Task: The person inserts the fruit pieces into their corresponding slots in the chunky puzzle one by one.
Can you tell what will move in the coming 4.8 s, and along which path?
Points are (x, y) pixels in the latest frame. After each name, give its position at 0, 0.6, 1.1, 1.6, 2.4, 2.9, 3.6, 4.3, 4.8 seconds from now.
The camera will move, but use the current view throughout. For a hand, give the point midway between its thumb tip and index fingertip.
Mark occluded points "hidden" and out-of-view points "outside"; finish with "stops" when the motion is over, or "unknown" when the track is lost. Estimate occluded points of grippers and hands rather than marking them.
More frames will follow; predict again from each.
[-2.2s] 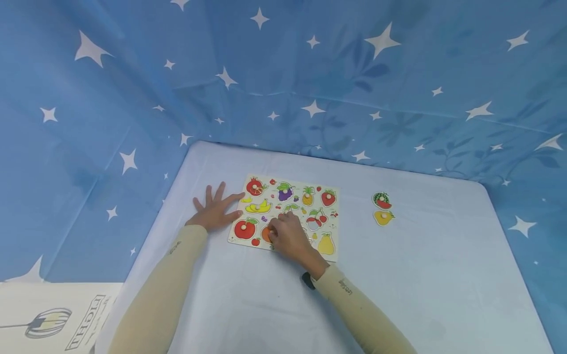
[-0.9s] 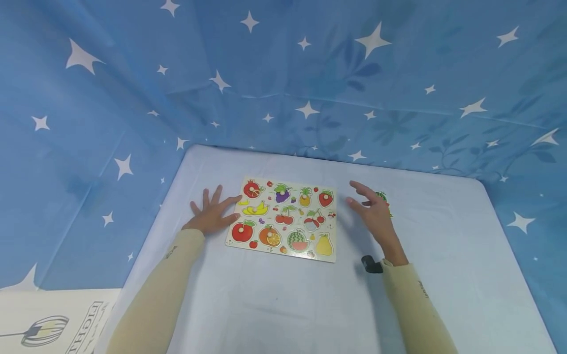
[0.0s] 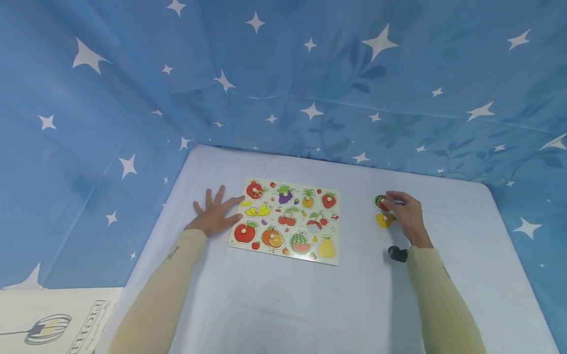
watermelon puzzle piece: (384, 203) (383, 202) (383, 202) (372, 201) (332, 212) (307, 231) (299, 242) stops
right hand: (391, 198) (387, 202) (387, 202) (377, 200) (337, 214) (310, 232) (301, 245) stops

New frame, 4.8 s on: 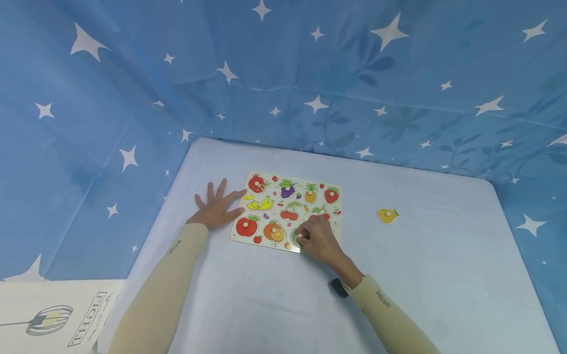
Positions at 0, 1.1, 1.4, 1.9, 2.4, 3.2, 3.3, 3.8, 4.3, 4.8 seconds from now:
yellow pear puzzle piece: (386, 215) (386, 215) (386, 215) (386, 215) (386, 214) (385, 214) (385, 214) (375, 213) (347, 217) (330, 230)
right hand: (303, 239) (339, 206) (379, 194) (401, 201) (393, 213) (395, 214) (395, 215) (384, 212) (353, 215) (333, 231)

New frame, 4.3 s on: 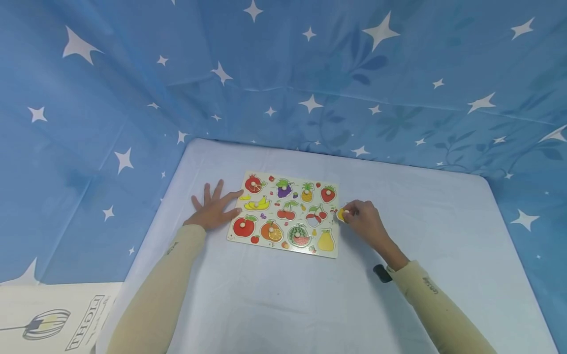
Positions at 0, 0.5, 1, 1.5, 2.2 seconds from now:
yellow pear puzzle piece: (343, 215) (326, 228) (324, 241) stops
right hand: (349, 214) (330, 230) (327, 242) stops

